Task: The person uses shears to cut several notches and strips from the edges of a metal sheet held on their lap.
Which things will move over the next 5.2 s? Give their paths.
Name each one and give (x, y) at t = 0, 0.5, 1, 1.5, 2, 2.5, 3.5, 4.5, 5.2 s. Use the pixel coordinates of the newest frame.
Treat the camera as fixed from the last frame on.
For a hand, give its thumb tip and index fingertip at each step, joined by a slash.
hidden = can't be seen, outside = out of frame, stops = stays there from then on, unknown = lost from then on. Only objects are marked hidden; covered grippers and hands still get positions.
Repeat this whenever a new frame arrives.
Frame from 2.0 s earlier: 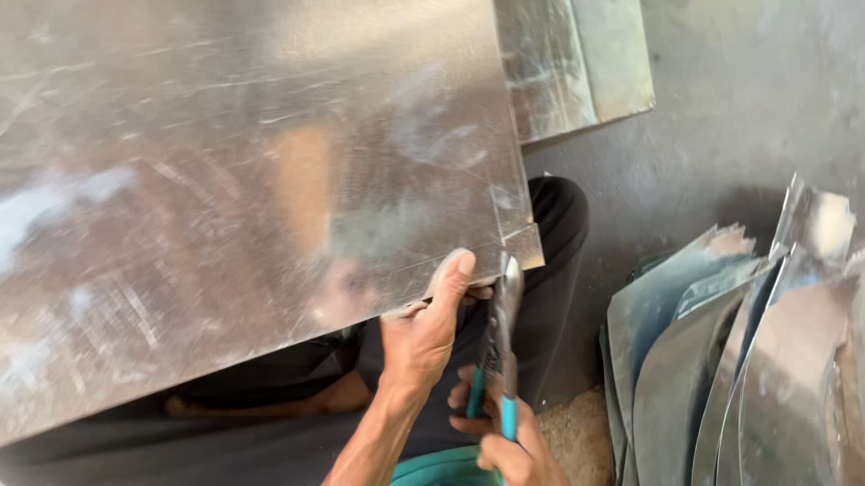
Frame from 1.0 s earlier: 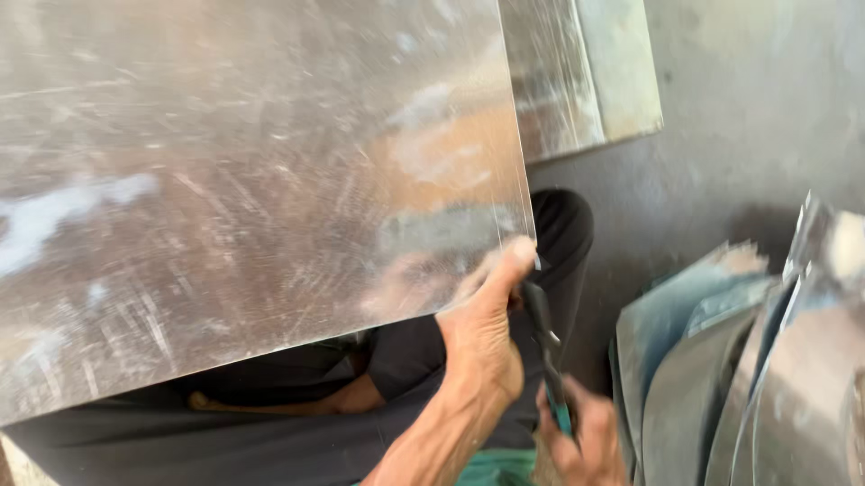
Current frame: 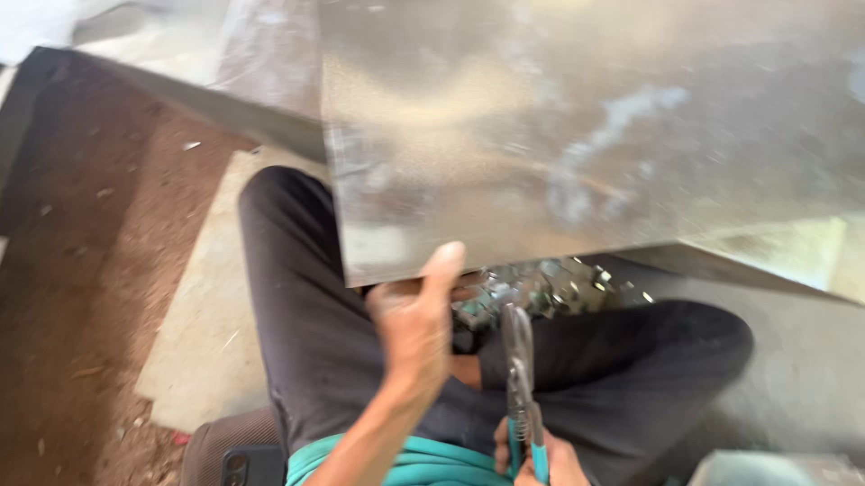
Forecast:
teal-handled metal shears: (522, 392) (438, 334) (441, 333) (506, 379) (600, 418) (613, 413) (595, 433) (499, 362) (502, 344)
shiny metal sheet: (581, 121) (508, 139) (487, 145) (557, 122) (528, 176) (561, 185) (515, 158) (600, 160) (622, 149)
left hand: (452, 253)/(450, 245) (381, 269)/(387, 263) (375, 264)/(382, 260) (411, 234)/(426, 271) (626, 337)/(613, 325) (632, 336)/(605, 297) (323, 226)/(303, 187) (457, 272)/(458, 269) (479, 177)/(469, 224)
right hand: (517, 467)/(496, 430) (454, 453)/(431, 366) (453, 422)/(443, 410) (548, 465)/(521, 431) outside/(563, 457) (591, 484)/(571, 445) outside (514, 476)/(498, 403) (514, 455)/(510, 427)

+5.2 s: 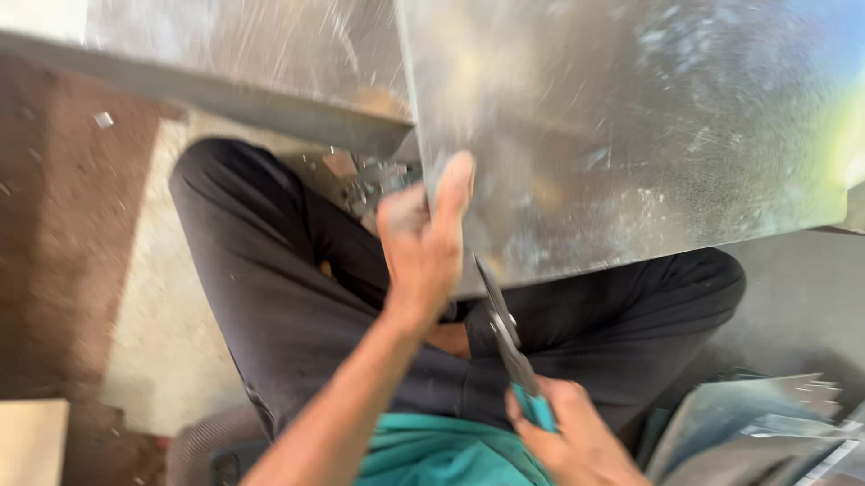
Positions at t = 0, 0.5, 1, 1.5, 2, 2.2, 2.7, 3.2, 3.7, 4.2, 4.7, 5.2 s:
teal-handled metal shears: (511, 344) (600, 397) (613, 371) (619, 367) (539, 417) (539, 417) (539, 417) (539, 417) (539, 417) (515, 388) (538, 362) (519, 344)
shiny metal sheet: (635, 128) (499, 135) (526, 153) (514, 104) (396, 25) (383, 28) (543, 140) (757, 373) (787, 423) stops
shiny metal sheet: (311, 47) (311, 47) (311, 47) (311, 47) (311, 47) (311, 47) (311, 47) (311, 47) (311, 47) (311, 47) outside (573, 21)
left hand: (467, 173)/(461, 227) (633, 291)/(626, 289) (636, 293)/(631, 284) (620, 271)/(601, 267) (624, 302)/(609, 283) (598, 299)/(591, 283) (436, 272)/(432, 271) (739, 407)/(683, 362) (744, 348)/(736, 343) (397, 147)/(376, 96) (121, 133)/(115, 133) (403, 260)/(405, 240)
right hand: (536, 453)/(529, 427) (572, 477)/(549, 405) (581, 441)/(555, 396) (616, 427)/(632, 415) (577, 402)/(581, 387) (640, 346)/(634, 327) (706, 374)/(698, 365) outside (715, 450)/(713, 443) (522, 397)/(527, 391) (515, 387)/(519, 381) (513, 394)/(506, 384)

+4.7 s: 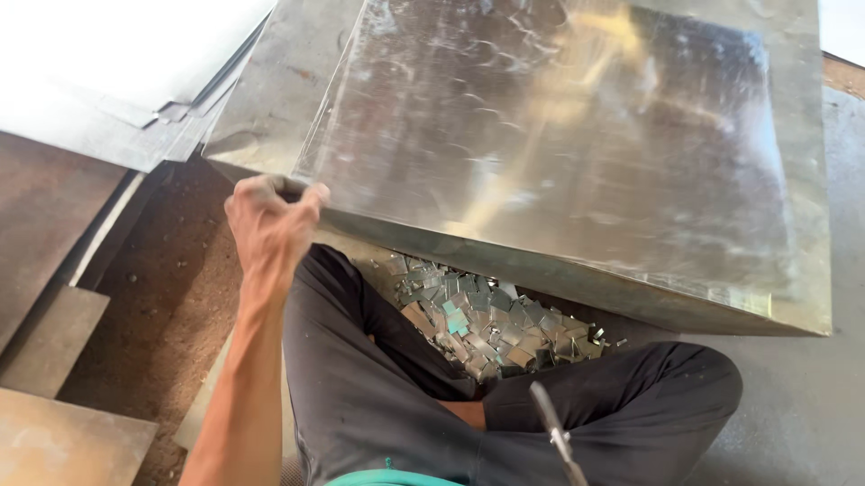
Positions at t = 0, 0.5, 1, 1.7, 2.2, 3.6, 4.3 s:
teal-handled metal shears: (560, 439) (543, 418) (530, 399) (519, 375) (519, 389) (627, 424) (607, 439)
shiny metal sheet: (554, 135) (594, 166) (586, 201) (588, 217) (549, 200) (473, 228) (474, 197)
left hand: (316, 193)/(311, 193) (456, 298)/(459, 289) (455, 297)/(462, 296) (455, 299)/(462, 300) (436, 258)/(457, 272) (584, 326)/(565, 297) (288, 261)/(298, 250)
right hand: (537, 468)/(541, 464) (534, 472)/(528, 465) (536, 432)/(522, 441) (537, 464)/(516, 440) (560, 469)/(547, 452) outside/(637, 478) outside

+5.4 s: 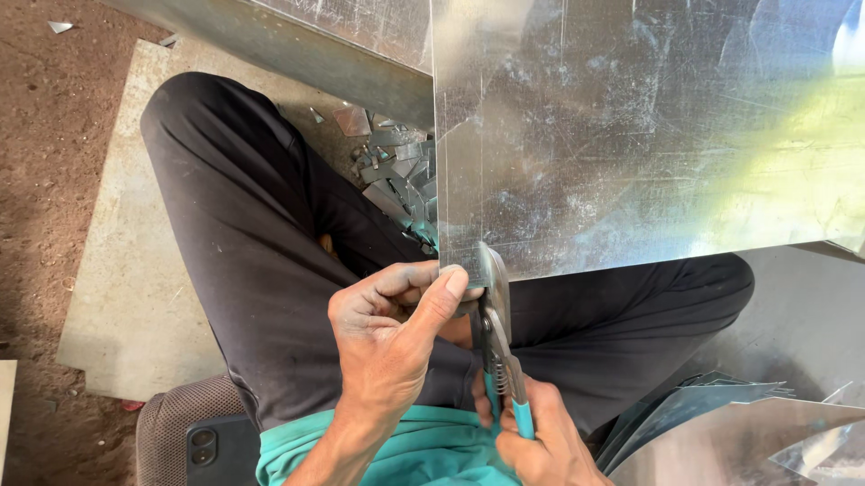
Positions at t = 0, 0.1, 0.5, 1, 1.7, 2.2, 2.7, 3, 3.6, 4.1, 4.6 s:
teal-handled metal shears: (499, 344) (501, 345) (497, 336) (598, 404) (615, 409) (606, 406) (576, 391) (569, 381) (498, 353) (497, 322) (507, 322)
shiny metal sheet: (649, 128) (650, 130) (680, 130) (557, 118) (658, 187) (624, 157) (609, 93) (670, 77) (712, 79) (662, 90) (649, 101)
left hand: (452, 279)/(460, 269) (456, 276)/(460, 265) (483, 141)/(451, 211) (624, 321)/(618, 319) (695, 354)/(664, 263) (664, 333)/(655, 321) (629, 307)/(610, 292) (642, 236)/(637, 238) (432, 247)/(442, 250) (452, 252)/(456, 242) (453, 247)/(458, 243)
right hand: (516, 439)/(487, 371) (506, 431)/(482, 403) (500, 413)/(498, 412) (582, 455)/(545, 428) outside/(577, 414) (610, 460)/(626, 437) (574, 442)/(572, 426) (560, 438)/(557, 429) (510, 409)/(501, 389) (508, 431)/(465, 347) (509, 404)/(496, 389)

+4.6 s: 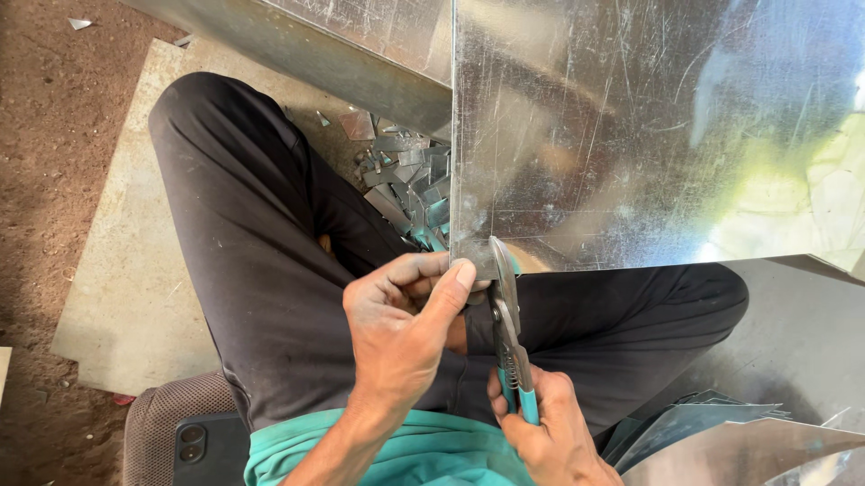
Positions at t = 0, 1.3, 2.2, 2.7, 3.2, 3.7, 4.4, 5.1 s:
teal-handled metal shears: (510, 335) (572, 360) (594, 397) (566, 382) (500, 363) (497, 343) (505, 372) (586, 366)
shiny metal sheet: (655, 135) (394, 124) (390, 92) (345, 73) (659, 99) (650, 126) (603, 116) (439, 100)
left hand: (464, 265)/(467, 260) (623, 298)/(596, 255) (641, 306)/(616, 288) (159, 272)/(148, 256) (454, 299)/(455, 281) (453, 287)/(458, 278) (475, 228)/(472, 281) (646, 313)/(635, 295)
right hand: (509, 416)/(497, 401) (598, 450)/(562, 372) (589, 454)/(583, 436) (546, 441)/(563, 448) (511, 409)/(476, 402) (501, 450)/(471, 378) (541, 473)/(519, 445) (596, 459)/(573, 376)

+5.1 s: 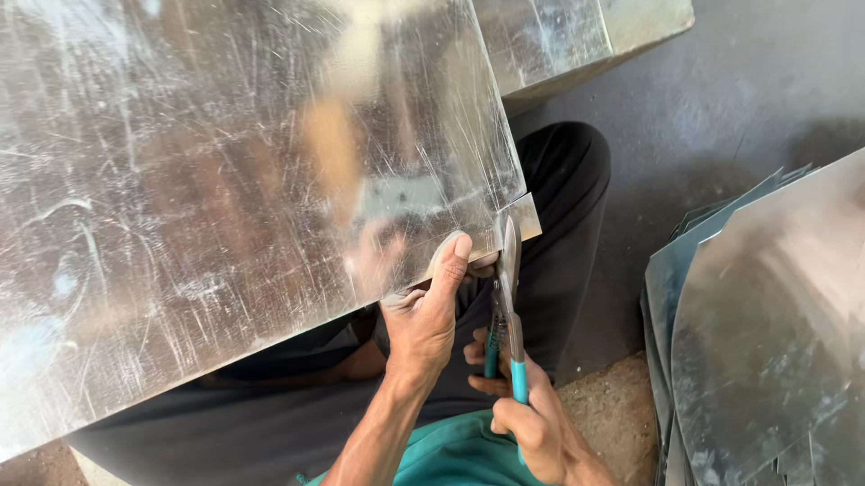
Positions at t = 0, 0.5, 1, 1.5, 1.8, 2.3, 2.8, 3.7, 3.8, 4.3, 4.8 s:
teal-handled metal shears: (507, 311) (506, 301) (530, 343) (441, 401) (442, 360) (444, 317) (445, 290) (455, 342) (474, 336) (474, 317) (440, 284)
shiny metal sheet: (250, 175) (251, 173) (109, 173) (86, 143) outside outside stops
shiny metal sheet: (543, 38) (543, 38) (543, 38) (543, 38) (543, 38) (543, 38) outside outside outside outside outside
left hand: (462, 254)/(459, 238) (465, 250)/(435, 221) (465, 252)/(465, 242) (406, 288)/(413, 276) (74, 424)/(60, 400) outside outside (377, 365)/(420, 385) (387, 356)/(430, 373) (388, 354)/(427, 349) (136, 353)/(192, 334)
right hand: (501, 413)/(479, 335) (496, 383)/(485, 361) (546, 389)/(547, 365) (459, 221)/(452, 207) (139, 356)/(151, 322) (152, 382)/(173, 356) (457, 314)/(463, 288) (486, 337)/(488, 315) (483, 334)/(483, 313) (483, 314)/(477, 292) (466, 331)/(456, 311)

